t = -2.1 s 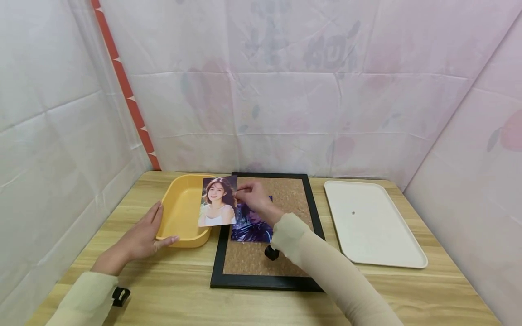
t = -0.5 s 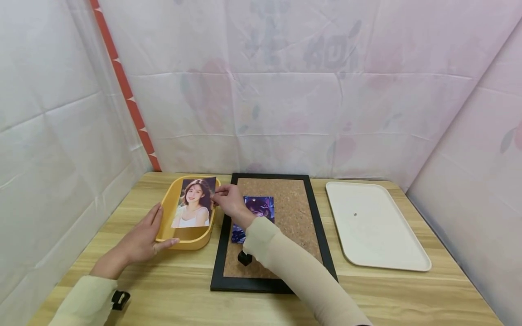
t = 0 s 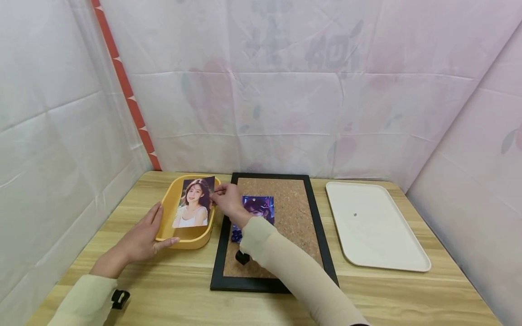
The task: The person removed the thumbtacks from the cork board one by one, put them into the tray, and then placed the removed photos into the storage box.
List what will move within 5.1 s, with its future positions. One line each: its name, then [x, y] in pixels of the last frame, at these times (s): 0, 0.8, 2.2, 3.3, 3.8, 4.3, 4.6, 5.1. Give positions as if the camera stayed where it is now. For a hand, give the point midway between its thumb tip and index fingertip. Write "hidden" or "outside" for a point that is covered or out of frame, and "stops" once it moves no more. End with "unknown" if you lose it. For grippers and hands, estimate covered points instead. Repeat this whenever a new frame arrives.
photo of woman in white top: [193, 202] [186, 206] [189, 212] [183, 218] stops
right hand: [214, 195] [204, 197] [205, 204] [200, 206] [194, 214] [199, 220] [205, 219] [219, 215]

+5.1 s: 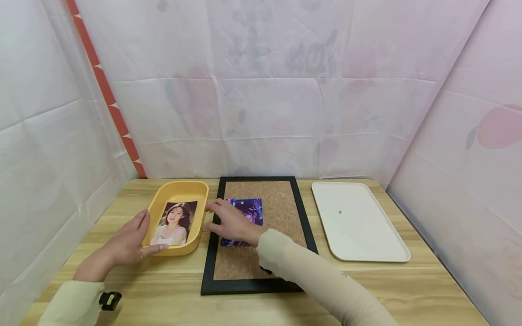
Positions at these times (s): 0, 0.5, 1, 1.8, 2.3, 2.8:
left hand: [158, 232] [158, 232] [158, 232] [167, 232] [188, 228] [210, 225]
right hand: [208, 220] [226, 211] [239, 206] [263, 195] stops

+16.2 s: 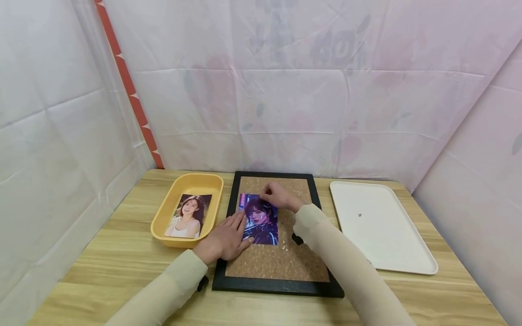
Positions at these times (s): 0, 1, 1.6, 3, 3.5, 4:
small metal thumbtack: [261, 196] [272, 196] [275, 197] [289, 195] [295, 195] [300, 196]
right hand: [266, 198] [276, 198] [280, 200] [295, 197] [302, 197] [306, 198]

